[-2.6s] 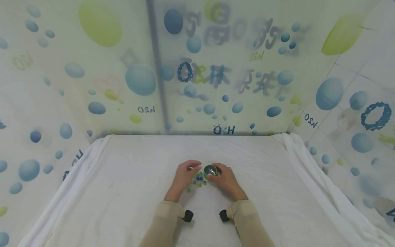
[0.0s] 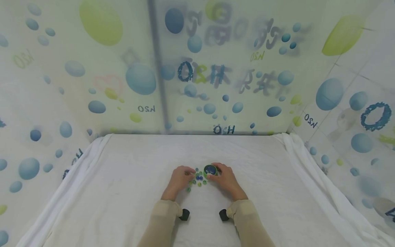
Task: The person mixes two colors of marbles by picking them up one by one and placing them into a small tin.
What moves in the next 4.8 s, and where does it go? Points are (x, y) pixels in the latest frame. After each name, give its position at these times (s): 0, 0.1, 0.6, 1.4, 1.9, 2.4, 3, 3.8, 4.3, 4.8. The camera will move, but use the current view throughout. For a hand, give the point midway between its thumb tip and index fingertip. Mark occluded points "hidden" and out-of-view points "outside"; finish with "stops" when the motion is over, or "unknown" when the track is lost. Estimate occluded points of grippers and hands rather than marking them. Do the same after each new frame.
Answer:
light green marble: (194, 175) (194, 175) (194, 175) (194, 173) (195, 170) (195, 167) (199, 167) (202, 166) stops
left hand: (191, 175) (192, 175) (192, 175) (191, 173) (191, 169) (192, 166) (195, 165) (199, 166) stops

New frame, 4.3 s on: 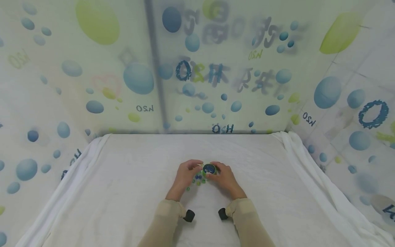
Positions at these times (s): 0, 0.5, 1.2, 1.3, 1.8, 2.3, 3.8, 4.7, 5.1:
left hand: (199, 165) (200, 164) (199, 165) (199, 165) (197, 165) (193, 165) (187, 180) stops

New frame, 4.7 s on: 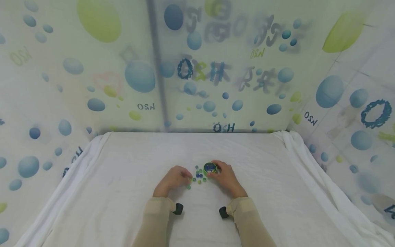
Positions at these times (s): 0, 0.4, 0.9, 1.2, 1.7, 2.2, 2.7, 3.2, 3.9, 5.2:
green glass marble: (191, 180) (191, 179) (193, 177) (193, 175) (195, 173) (196, 171) (198, 169) (200, 168) (203, 166) hidden
left hand: (187, 180) (187, 179) (188, 178) (189, 176) (191, 175) (192, 173) (194, 171) (195, 169) (199, 167) (194, 171)

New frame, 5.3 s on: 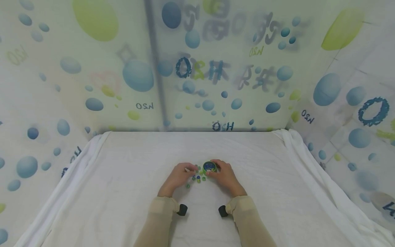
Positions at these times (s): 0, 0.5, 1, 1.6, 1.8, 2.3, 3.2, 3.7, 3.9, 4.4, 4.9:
blue glass marble: (196, 172) (196, 172) (195, 172) (195, 172) (195, 172) (195, 171) (198, 168) (199, 167) (201, 166) (203, 162) (205, 162)
left hand: (193, 171) (191, 172) (190, 173) (190, 174) (190, 173) (191, 172) (194, 169) (196, 167) (196, 166) (198, 161) (200, 161)

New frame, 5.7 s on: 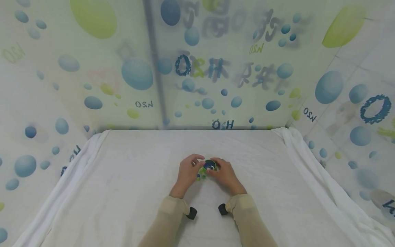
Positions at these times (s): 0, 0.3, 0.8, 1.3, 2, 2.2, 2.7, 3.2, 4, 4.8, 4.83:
left hand: (201, 160) (199, 159) (198, 159) (196, 161) (191, 171) (191, 173) stops

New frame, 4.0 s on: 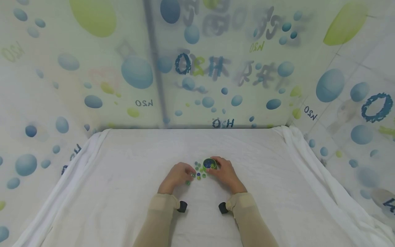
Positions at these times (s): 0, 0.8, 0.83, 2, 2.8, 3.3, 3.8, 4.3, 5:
blue-green glass marble: (194, 175) (194, 173) (194, 173) (196, 163) (198, 160) (201, 158) (203, 158) (205, 158) hidden
left hand: (191, 176) (190, 175) (190, 175) (193, 164) (195, 159) (198, 158) (200, 157) (201, 156) (197, 156)

